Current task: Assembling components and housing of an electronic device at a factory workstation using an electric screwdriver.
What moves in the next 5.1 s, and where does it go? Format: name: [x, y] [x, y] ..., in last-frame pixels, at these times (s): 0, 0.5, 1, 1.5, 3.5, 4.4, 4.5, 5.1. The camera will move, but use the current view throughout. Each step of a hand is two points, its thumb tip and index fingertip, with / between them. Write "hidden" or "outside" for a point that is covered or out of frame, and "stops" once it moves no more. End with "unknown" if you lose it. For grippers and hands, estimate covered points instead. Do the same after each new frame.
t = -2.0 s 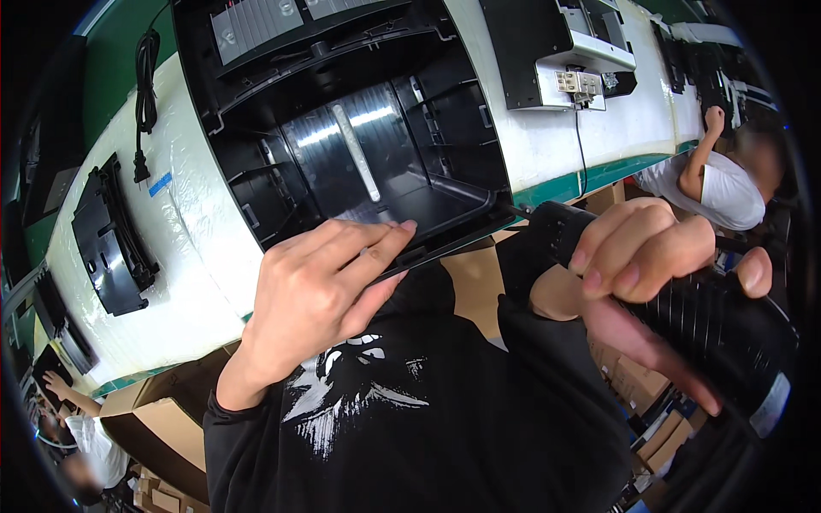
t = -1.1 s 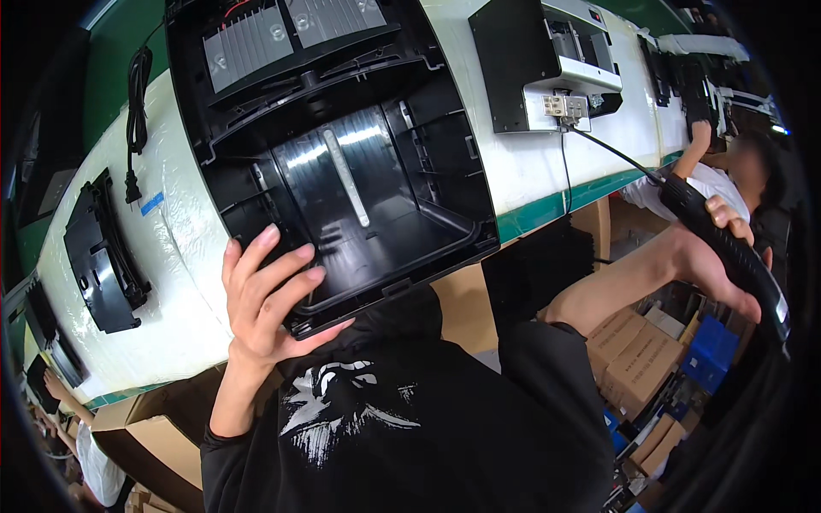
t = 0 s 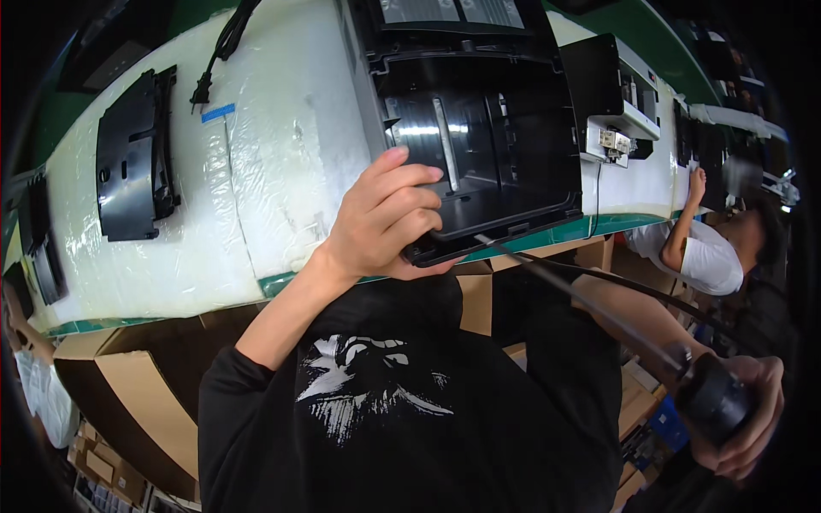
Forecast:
black device housing with heat sinks: [468, 109] [468, 112] [453, 112] [441, 68] hidden hidden hidden hidden
black electric screwdriver: [712, 398] [642, 389] [577, 347] [548, 423] [618, 181] stops
black device housing with heat sinks: hidden hidden hidden [84, 58] [84, 58] hidden hidden outside
left hand: [451, 250]/[434, 226] [457, 250]/[433, 226] [459, 248]/[431, 224] [472, 264]/[448, 230] outside [181, 1]/outside outside [337, 168]/[342, 142]
right hand: [720, 469]/[728, 469] [647, 444]/[672, 422] [561, 394]/[560, 376] [628, 371]/[529, 362] [420, 64]/[455, 8] [364, 128]/[373, 99] [362, 126]/[371, 99] [463, 60]/[465, 48]

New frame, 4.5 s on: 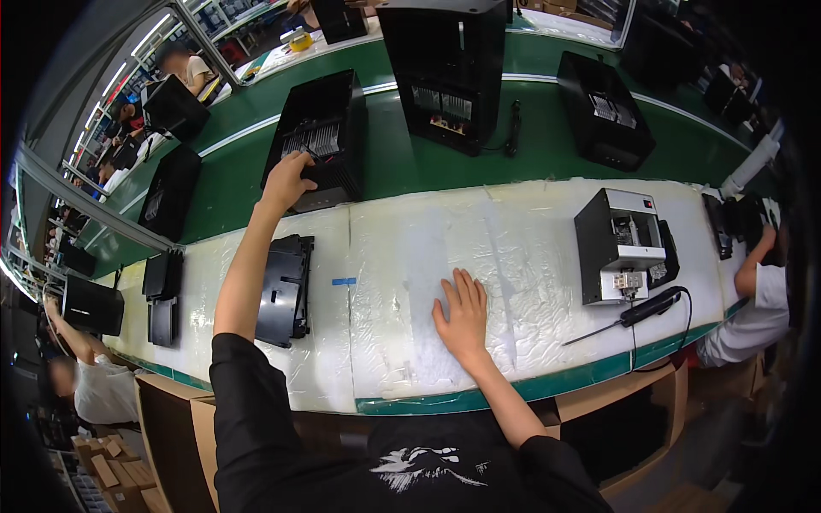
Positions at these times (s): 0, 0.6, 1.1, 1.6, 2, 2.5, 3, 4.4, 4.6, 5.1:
black device housing with heat sinks: [318, 139] [393, 235] [416, 294] [415, 293] [404, 300] [418, 292] [420, 293] [425, 300] [434, 298] [418, 284]
black plastic cover panel: [285, 290] [285, 290] [285, 290] [285, 290] [285, 290] [285, 290] [285, 290] [285, 290] [285, 290] [289, 259]
bundled black power cord: hidden hidden [414, 273] [417, 257] [412, 218] [665, 409] [531, 380] [522, 387] [528, 400] [528, 398]
left hand: [315, 183]/[312, 162] [419, 329]/[422, 314] [441, 401]/[440, 382] [435, 346]/[417, 340] [452, 346]/[435, 324] [494, 356]/[494, 342] [486, 388]/[490, 374] [472, 373]/[476, 366] [337, 276]/[320, 246] [321, 292]/[277, 229]
right hand: [442, 302]/[448, 283] [497, 255]/[498, 244] [387, 264]/[416, 247] [391, 247]/[410, 231] [428, 210]/[408, 185] [619, 406]/[653, 339] [513, 399]/[528, 378] [514, 376]/[520, 383] [547, 353]/[533, 355] [514, 307]/[511, 281]

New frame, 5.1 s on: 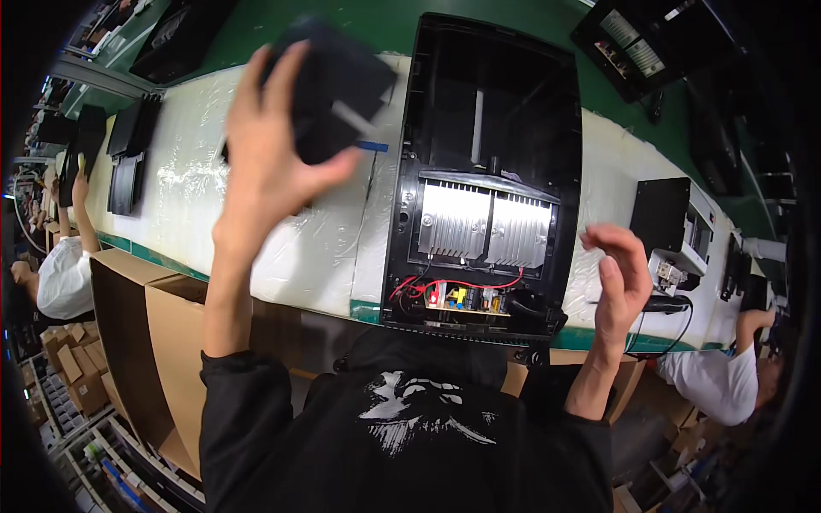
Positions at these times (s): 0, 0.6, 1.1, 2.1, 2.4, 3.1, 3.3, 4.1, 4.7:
black plastic cover panel: [321, 96] [529, 130] [516, 134] [487, 126] [486, 126] [486, 124] [485, 132] [501, 150] [509, 154]
left hand: [352, 155]/[315, 49] [425, 105]/[430, 81] [398, 111]/[414, 93] [367, 110]/[379, 93] [368, 108]/[380, 91] [367, 108]/[378, 88] [376, 111]/[384, 87] [479, 146]/[502, 140] [496, 158]/[503, 142]
right hand: [604, 262]/[600, 228] [580, 185]/[601, 178] [558, 179]/[582, 166] [550, 157]/[570, 134] [547, 158]/[568, 146] [544, 159]/[569, 134] [535, 165]/[570, 130] [543, 166]/[556, 145] [671, 296]/[656, 313]

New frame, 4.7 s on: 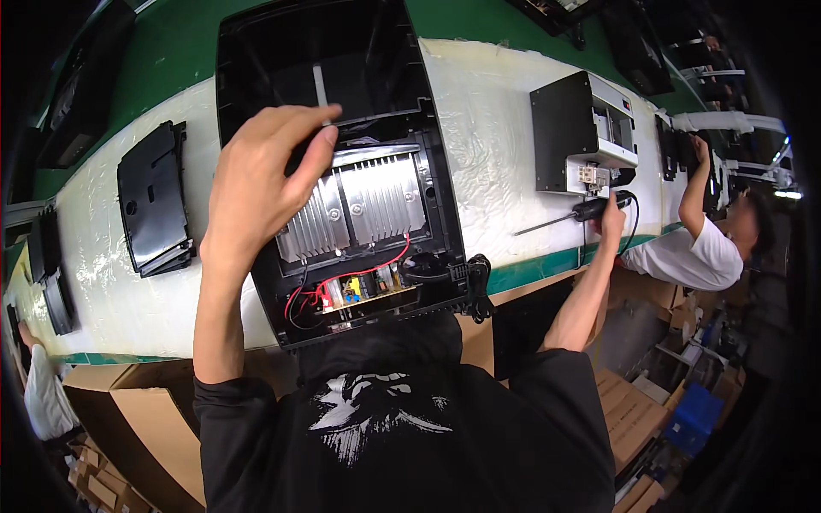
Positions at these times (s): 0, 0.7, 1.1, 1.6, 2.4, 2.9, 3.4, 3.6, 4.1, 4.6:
black electric screwdriver: [599, 206] [720, 288] [697, 246] [705, 147] [650, 407] [607, 378] [595, 332] [592, 330] [668, 383] [714, 276]
black device housing with heat sinks: [340, 167] [317, 164] [317, 167] [348, 162] [346, 173] [353, 176] [356, 180] [357, 177] [360, 173] [361, 166]
left hand: [328, 136]/[332, 114] [248, 257]/[213, 172] [244, 261]/[203, 181] [263, 237]/[225, 153] [272, 232]/[233, 148] [272, 232]/[234, 149] [274, 230]/[238, 144] [273, 229]/[236, 143] [277, 224]/[240, 141] [281, 220]/[241, 144]
right hand: [610, 193]/[601, 214] [748, 336]/[740, 293] [740, 301]/[717, 231] [727, 129]/[721, 126] outside/[714, 439] [613, 505]/[739, 408] [630, 466]/[734, 340] [635, 455]/[729, 322] [689, 490]/[703, 413] [743, 339]/[726, 251]

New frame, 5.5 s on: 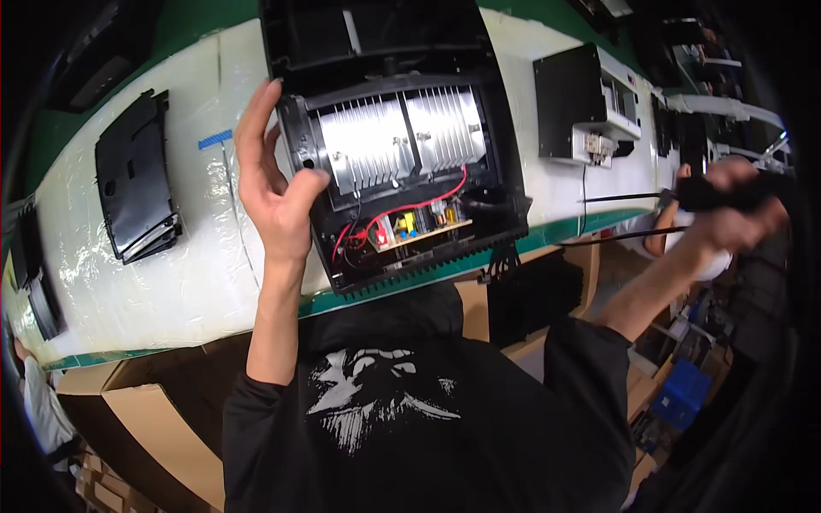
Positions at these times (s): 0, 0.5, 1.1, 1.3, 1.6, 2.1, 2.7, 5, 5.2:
black electric screwdriver: [725, 192] [688, 237] [484, 380] [457, 371] [456, 373] [388, 378] [693, 360] [696, 155] [651, 148]
black device housing with heat sinks: [391, 115] [393, 123] [366, 135] [369, 136] [364, 136] [344, 129] [386, 109] [401, 179] [400, 177]
left hand: [317, 165]/[285, 92] [324, 156]/[323, 135] [332, 170]/[337, 141] [336, 167]/[341, 138] [337, 165]/[340, 140] [332, 154]/[335, 134] [334, 146]/[283, 77] [309, 269]/[273, 166] [310, 267]/[275, 165]

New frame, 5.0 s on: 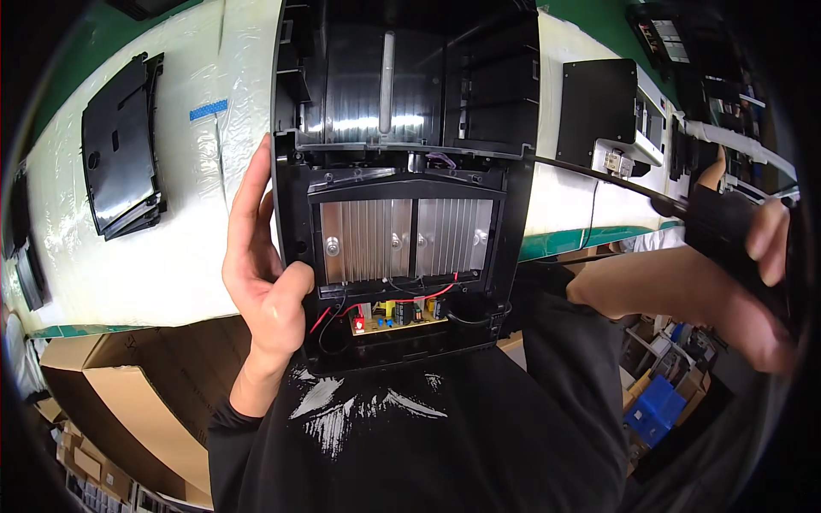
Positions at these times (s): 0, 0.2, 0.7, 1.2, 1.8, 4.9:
black electric screwdriver: [738, 237] [698, 220] [663, 207] [660, 194] [736, 301] [712, 74]
black device housing with heat sinks: [404, 180] [403, 178] [398, 184] [399, 182] [393, 166] [420, 239]
left hand: [293, 270]/[261, 153] [294, 269]/[262, 152] [296, 275]/[252, 158] [299, 278]/[254, 157] [293, 274]/[257, 152] [318, 200]/[417, 100]

